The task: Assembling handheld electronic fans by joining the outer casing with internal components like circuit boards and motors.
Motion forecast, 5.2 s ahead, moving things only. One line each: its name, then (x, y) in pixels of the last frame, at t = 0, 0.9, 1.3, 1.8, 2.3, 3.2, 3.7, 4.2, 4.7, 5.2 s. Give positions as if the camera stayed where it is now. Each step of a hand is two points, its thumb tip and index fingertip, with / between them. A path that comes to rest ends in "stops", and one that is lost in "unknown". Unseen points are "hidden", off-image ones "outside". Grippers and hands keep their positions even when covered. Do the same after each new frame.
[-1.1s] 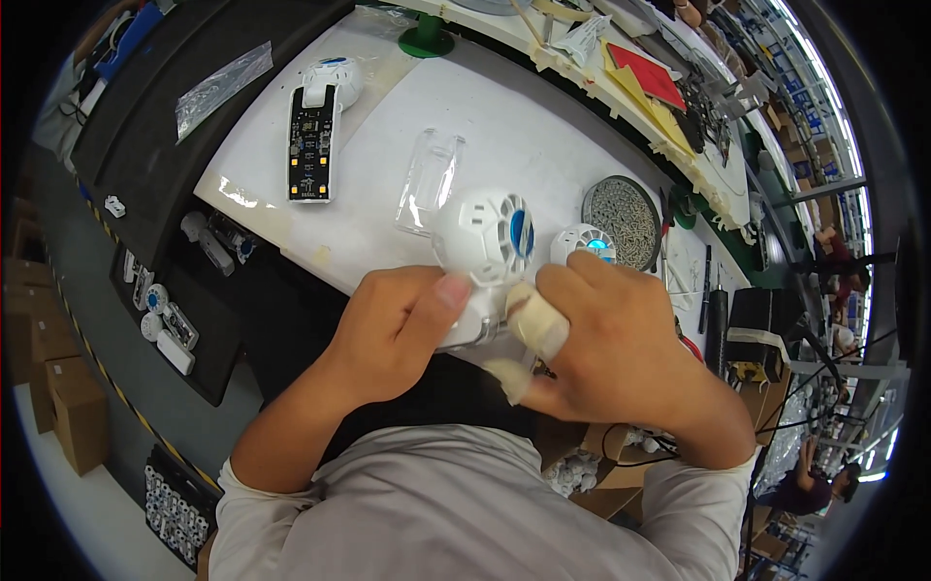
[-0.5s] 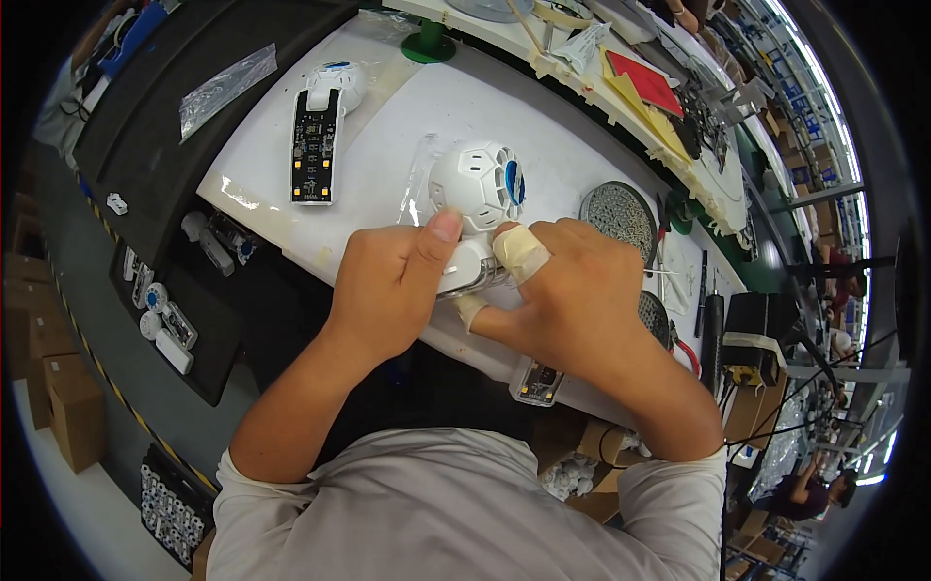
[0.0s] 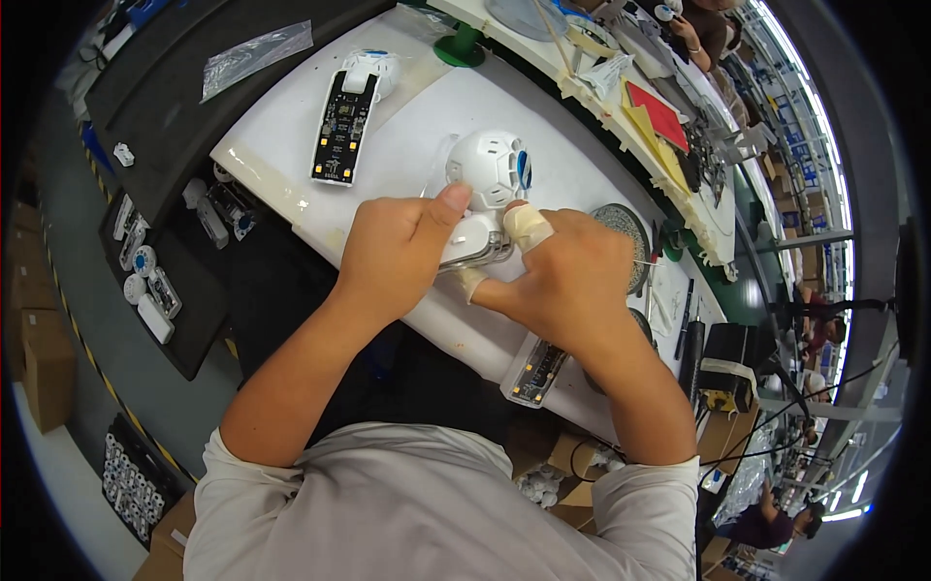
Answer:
white ball-head handheld fan: (479, 203) (365, 108) (362, 83) (396, 104) (433, 129) stops
white ball-head fan with taped cap: (540, 360) (540, 360) (540, 360) (560, 317) (563, 308) (462, 311) (476, 334) (476, 335) (496, 308) (509, 287)
white ball-head handheld fan: (348, 116) (348, 116) (348, 116) (336, 85) (370, 88) stops
clear plastic fan cover: (476, 256) (491, 187) stops
clear plastic fan cover: (534, 370) (534, 370) (534, 370) (547, 345) (534, 343) (450, 373) (464, 392) (470, 392) (479, 364) (493, 349)
thin metal pry tool: (637, 261) hidden hidden hidden hidden (546, 384) (521, 382) (515, 380) hidden hidden
left hand: (465, 190)/(440, 247) (404, 119)/(384, 127) (400, 108)/(368, 91) (412, 137)/(392, 102) (434, 233)/(416, 171) (474, 386)/(482, 324) (488, 403)/(487, 340) (479, 364)/(486, 339) (493, 332)/(480, 315) (509, 307)/(476, 320)
right hand: (495, 267)/(514, 231) (554, 190)/(573, 168) (619, 267)/(619, 246) (565, 281)/(597, 242) (553, 295)/(595, 247) (576, 388)/(560, 352) (568, 415)/(548, 364) (557, 410)/(555, 379) (532, 369)/(562, 356) (524, 368)/(552, 346)

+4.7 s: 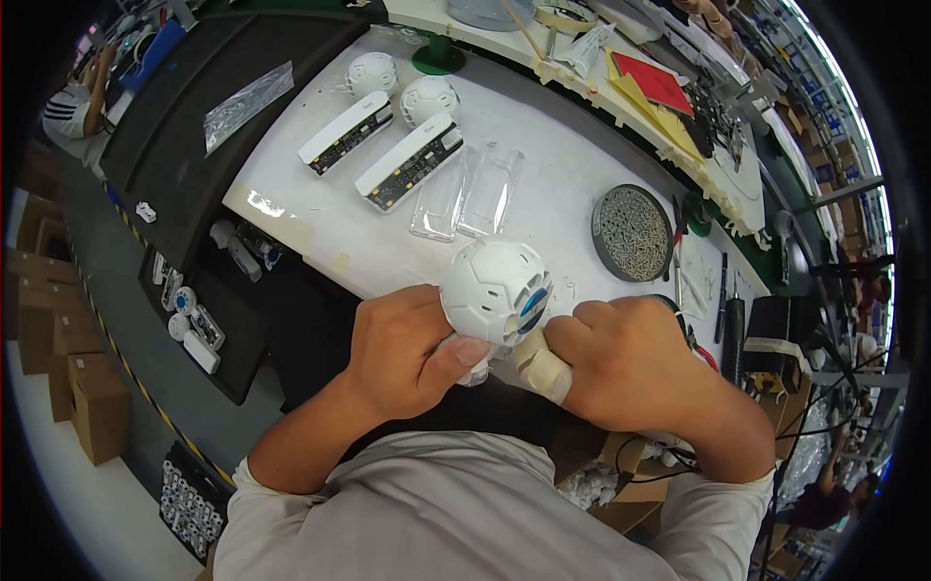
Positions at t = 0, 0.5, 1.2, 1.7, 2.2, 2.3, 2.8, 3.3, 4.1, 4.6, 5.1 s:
white ball-head fan with taped cap: (490, 312) (500, 290) (477, 185) (407, 168) (445, 277) (446, 280) (460, 289) (484, 262) (467, 194) (468, 186) (469, 166)
clear plastic fan cover: (482, 370) (493, 354) (487, 237) (420, 254) (465, 366) (465, 367) (474, 377) (481, 330) (474, 255) (479, 249) (482, 229)
left hand: (483, 338)/(478, 321) (490, 312)/(475, 327) (463, 177)/(454, 250) (353, 169)/(426, 232) (381, 346)/(420, 221) (388, 351)/(422, 238) (415, 346)/(458, 311) (473, 295)/(458, 289) (455, 196)/(442, 256) (458, 185)/(444, 253) (453, 158)/(444, 234)
right hand: (539, 371)/(570, 355) (530, 371)/(556, 346) (485, 268)/(531, 244) (551, 287)/(535, 247) (554, 384)/(521, 324) (559, 386)/(529, 323) (568, 378)/(543, 327) (564, 342)/(580, 334) (493, 295)/(534, 252) (489, 283)/(536, 250) (487, 261)/(528, 228)

